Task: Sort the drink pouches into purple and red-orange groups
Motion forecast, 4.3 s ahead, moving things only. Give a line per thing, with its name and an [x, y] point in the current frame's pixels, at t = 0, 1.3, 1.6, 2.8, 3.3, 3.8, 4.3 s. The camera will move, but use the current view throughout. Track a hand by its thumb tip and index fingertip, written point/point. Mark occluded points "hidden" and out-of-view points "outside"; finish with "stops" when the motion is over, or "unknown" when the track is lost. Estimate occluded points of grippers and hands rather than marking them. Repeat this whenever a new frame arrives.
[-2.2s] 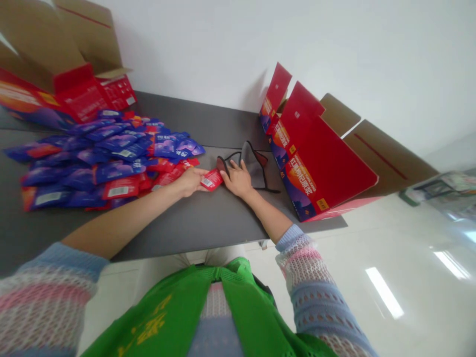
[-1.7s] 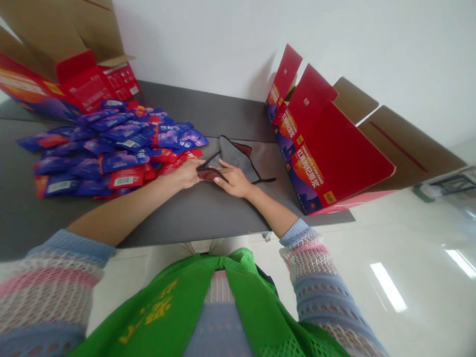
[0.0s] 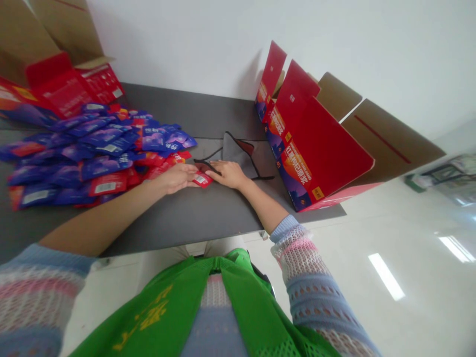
gray and maroon cloth: [237, 158] [249, 160] [249, 161] [234, 162] [223, 173] [210, 112] [215, 184]
red-orange drink pouch: [202, 178] [166, 173] [168, 173] [159, 178] stops
left hand: [201, 180]/[205, 173] [164, 155]/[166, 159] [164, 158]/[162, 157] [201, 177]/[204, 174] [191, 166]/[193, 164] unknown
right hand: [206, 173]/[210, 174] [214, 170]/[215, 161] [214, 178]/[212, 165] [238, 184]/[228, 167] [265, 168]/[260, 167] [280, 91]/[278, 88] [270, 192]/[261, 191]

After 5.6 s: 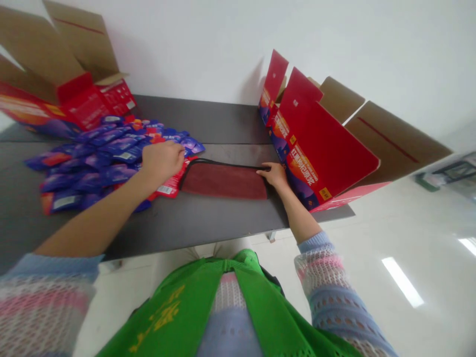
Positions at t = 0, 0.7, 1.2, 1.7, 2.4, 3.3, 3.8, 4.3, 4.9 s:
gray and maroon cloth: [225, 180] [235, 183] [237, 177] [239, 177] [229, 174] [228, 169] [233, 165] [234, 164] [262, 159]
left hand: [184, 152]/[182, 151] [219, 187]/[220, 170] [234, 186]/[233, 170] [236, 195]/[257, 185] [211, 173]/[217, 167] [211, 174]/[197, 158] [214, 175]/[213, 163] [211, 171]/[213, 161] [216, 174]/[221, 166]
right hand: [256, 171]/[260, 164] [260, 190]/[271, 186] [258, 173]/[267, 177] [268, 188]/[268, 191] [243, 171]/[241, 168] [234, 159]/[229, 155] [223, 178]/[228, 161] [227, 178]/[225, 164] [238, 171]/[238, 159]

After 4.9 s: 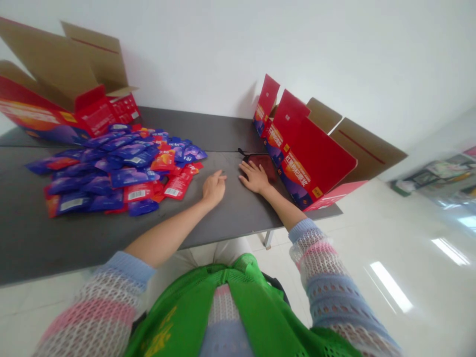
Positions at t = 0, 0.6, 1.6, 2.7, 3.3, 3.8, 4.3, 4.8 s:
red-orange drink pouch: [178, 184] [178, 184] [187, 173] [207, 161] [233, 165] [227, 167] [223, 167] [229, 177]
left hand: [221, 178]/[224, 171] [223, 183]/[230, 176] [188, 181]/[176, 179] [192, 163]/[191, 158] [220, 168]/[215, 164] [228, 177]/[223, 180] [224, 180]/[219, 182] [225, 186]/[219, 189]
right hand: [239, 176]/[239, 165] [244, 178]/[243, 164] [218, 185]/[213, 181] [220, 182]/[215, 179] [225, 180]/[225, 188] [225, 181]/[229, 189] [228, 171]/[226, 170] [235, 164]/[235, 173]

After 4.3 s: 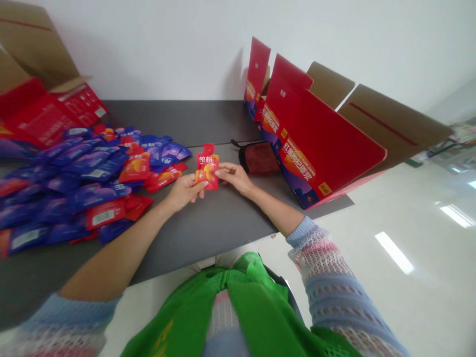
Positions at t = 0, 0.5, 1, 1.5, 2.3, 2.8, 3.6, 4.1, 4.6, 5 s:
red-orange drink pouch: [207, 169] [217, 180] [217, 172] [209, 195] [207, 198] [214, 196] [222, 170] [227, 162] [227, 151] [225, 152]
left hand: [211, 184]/[206, 186] [212, 191]/[207, 194] [208, 176]/[210, 184] [207, 189]/[204, 193] [205, 195]/[201, 199] [209, 195]/[205, 196] [218, 162]/[211, 168] [225, 176]/[229, 159] [229, 158]/[228, 147] [231, 157]/[223, 146]
right hand: [213, 174]/[213, 171] [221, 164]/[225, 173] [224, 163]/[226, 172] [210, 183]/[214, 190] [209, 185]/[210, 189] [212, 181]/[215, 184] [213, 177]/[218, 160] [223, 177]/[221, 162] [227, 172]/[220, 162] [228, 171]/[220, 160]

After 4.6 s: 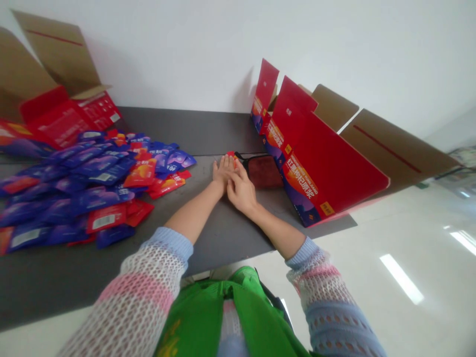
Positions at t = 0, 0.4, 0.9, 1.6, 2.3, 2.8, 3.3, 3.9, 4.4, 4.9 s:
red-orange drink pouch: [141, 174] [141, 174] [141, 174] [141, 174] [143, 177] [181, 181] [219, 181] [220, 187] [221, 186] [222, 194]
left hand: [232, 168]/[233, 157] [234, 167]/[228, 156] [176, 172]/[178, 169] [177, 198]/[178, 193] [150, 189]/[146, 186] [163, 183]/[164, 179] [212, 182]/[212, 182] [221, 188]/[221, 199] [219, 192]/[214, 191] [223, 200]/[217, 202]
right hand: [230, 183]/[223, 172] [231, 182]/[224, 170] [228, 186]/[220, 175] [230, 183]/[224, 177] [228, 186]/[221, 180] [214, 194]/[209, 190] [218, 182]/[222, 176] [219, 183]/[221, 185] [216, 186]/[219, 185] [215, 177]/[224, 187]

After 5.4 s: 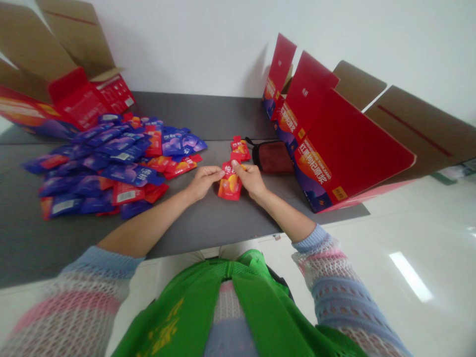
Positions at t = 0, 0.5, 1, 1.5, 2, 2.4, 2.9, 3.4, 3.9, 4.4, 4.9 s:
red-orange drink pouch: [231, 181] [226, 177] [229, 177] [223, 177] [220, 179] [223, 178] [220, 179] [217, 170] [222, 174] [222, 175] [219, 172]
left hand: [227, 174]/[226, 179] [226, 171]/[223, 175] [227, 168]/[225, 173] [220, 167]/[218, 170] [219, 164]/[218, 171] [222, 165]/[213, 175] [223, 165]/[212, 175] [209, 160]/[204, 174] [212, 160]/[207, 174] [215, 164]/[214, 170] [211, 160]/[213, 162]
right hand: [233, 160]/[238, 176] [232, 163]/[235, 180] [234, 166]/[237, 176] [228, 166]/[228, 174] [230, 168]/[226, 173] [229, 169]/[230, 176] [227, 169]/[227, 174] [210, 193]/[214, 189] [215, 195]/[220, 190] [218, 197]/[222, 189] [217, 187]/[219, 185]

